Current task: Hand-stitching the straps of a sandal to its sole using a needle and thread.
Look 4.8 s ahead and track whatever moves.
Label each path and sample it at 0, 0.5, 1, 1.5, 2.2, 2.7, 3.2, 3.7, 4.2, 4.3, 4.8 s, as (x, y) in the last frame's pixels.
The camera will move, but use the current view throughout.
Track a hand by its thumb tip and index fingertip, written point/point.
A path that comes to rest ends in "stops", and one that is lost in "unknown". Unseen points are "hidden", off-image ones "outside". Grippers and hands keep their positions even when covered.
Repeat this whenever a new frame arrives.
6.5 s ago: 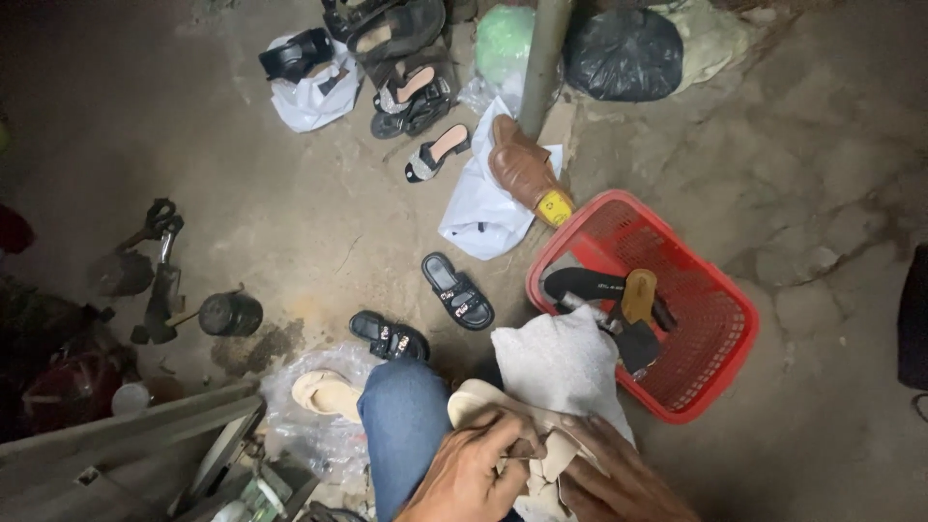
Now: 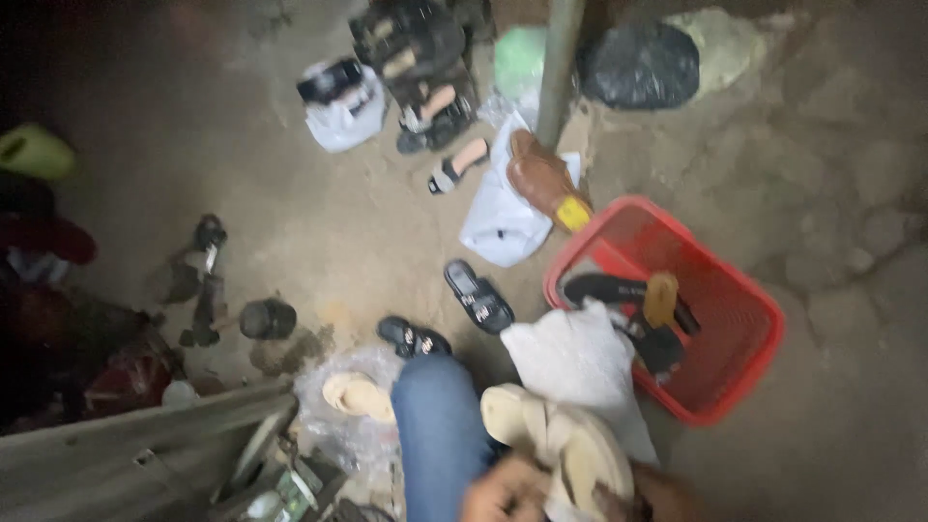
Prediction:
cream knotted-strap sandal: (561, 447) (554, 413) (552, 403) (557, 399) (555, 399) (545, 409) (537, 407) (546, 405) (541, 405) (534, 404) (524, 440)
left hand: (520, 488)/(526, 484) (464, 454)/(452, 410) (523, 475)/(543, 430) (521, 469)/(540, 423) (528, 457)/(536, 413) (492, 457)/(504, 426) (477, 438)/(503, 409) (483, 427)/(518, 401) (503, 415)/(509, 410) (499, 419)/(504, 406) (508, 436)/(514, 441)
right hand: (610, 501)/(611, 473) (615, 462)/(611, 478) (591, 467)/(591, 463) (591, 461)/(596, 465) (588, 460)/(590, 462) (535, 449)/(565, 413) (523, 451)/(559, 410) (535, 453)/(564, 405) (532, 445)/(561, 397) (528, 455)/(558, 397) (526, 492)/(548, 428)

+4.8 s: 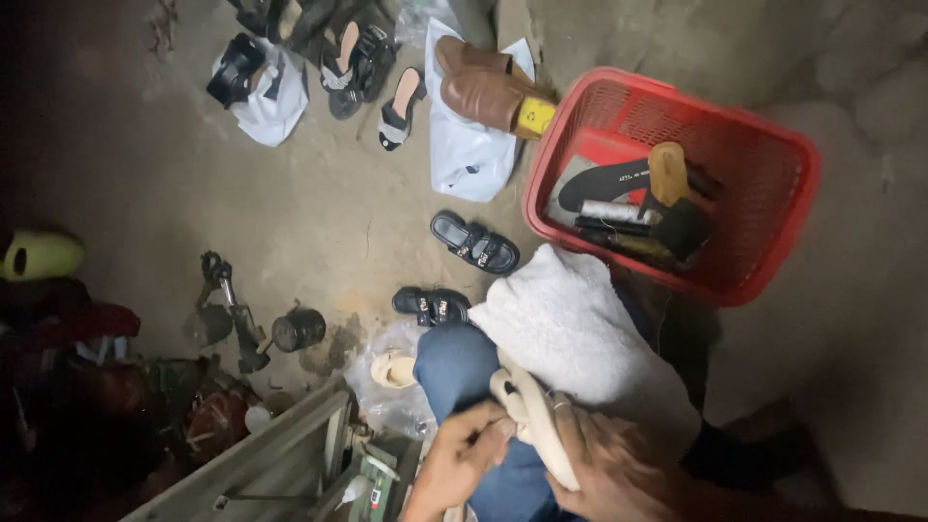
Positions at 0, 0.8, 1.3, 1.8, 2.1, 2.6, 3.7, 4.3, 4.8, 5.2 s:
cream knotted-strap sandal: (534, 421) (527, 425) (525, 421) (523, 421) (521, 423) (530, 424) (494, 410) (491, 402) (504, 396) (500, 397)
wooden-handled stitching awl: hidden (491, 441) (494, 444) (494, 442) (483, 437) (488, 441) (437, 470) (462, 474) (456, 478) (459, 494)
white thread: hidden hidden hidden (544, 405) (544, 386) (543, 397) (465, 415) (456, 412) (456, 412) (453, 420)
left hand: (509, 429)/(518, 430) (502, 438)/(497, 437) (504, 436)/(498, 434) (504, 431)/(498, 431) (503, 430)/(494, 425) (519, 434)/(494, 434) (462, 456)/(457, 463) (486, 460)/(491, 449) (485, 457)/(479, 461) (465, 449)/(474, 453)
right hand: (555, 464)/(559, 397) (562, 398)/(546, 364) (577, 458)/(564, 460) (559, 418)/(537, 393) (582, 391)/(556, 378) (567, 414)/(548, 416) (583, 470)/(574, 468) (523, 467)/(512, 368) (541, 455)/(528, 364) (528, 457)/(516, 369)

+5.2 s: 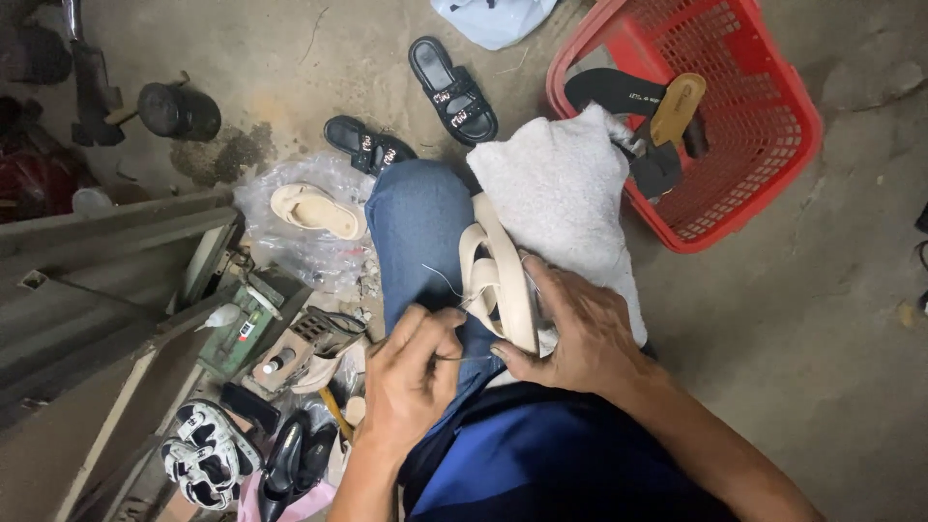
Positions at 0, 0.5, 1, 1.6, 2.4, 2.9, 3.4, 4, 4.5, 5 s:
cream knotted-strap sandal: (499, 278) (500, 278) (494, 281) (503, 277) (514, 272) (534, 269) (529, 267) (533, 258) stops
wooden-handled stitching awl: (434, 362) (429, 354) (424, 345) (455, 359) (477, 340) (408, 276) (451, 302) hidden hidden hidden
left hand: (452, 319)/(462, 326) (452, 301)/(466, 299) (466, 334)/(471, 322) (491, 343)/(497, 332) (503, 336)/(513, 324) (422, 297)/(416, 267) (443, 341)/(441, 307) (498, 333)/(520, 290) (508, 324)/(531, 279) (509, 317)/(529, 273)
right hand: (500, 345)/(524, 256) (499, 343)/(523, 256) (590, 318)/(614, 288) (524, 363)/(552, 285) (524, 332)/(552, 310) (568, 314)/(572, 292) (590, 297)/(561, 297) (573, 309)/(561, 319) (583, 301)/(567, 316) (580, 307)/(578, 325)

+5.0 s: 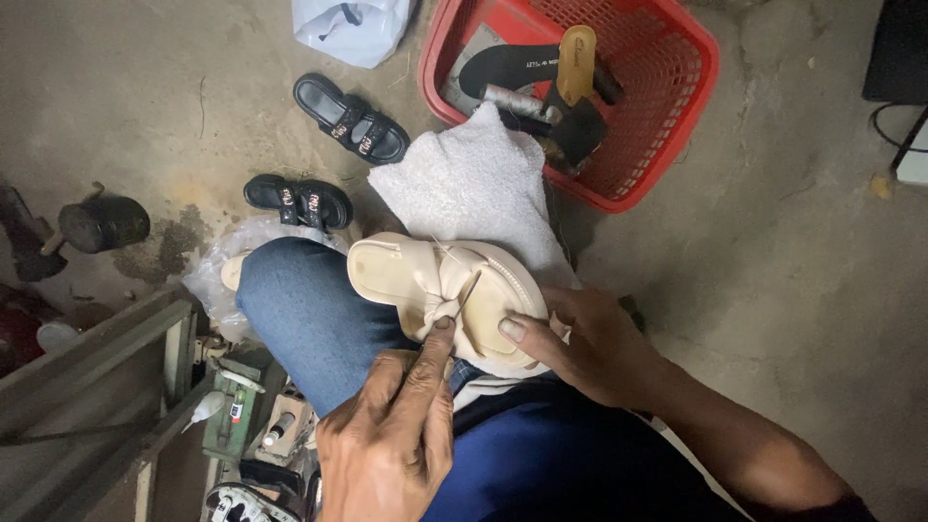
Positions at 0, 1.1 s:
left hand: (437, 375)/(441, 325) (398, 378)/(423, 325)
right hand: (517, 333)/(527, 347) (469, 353)/(488, 321)

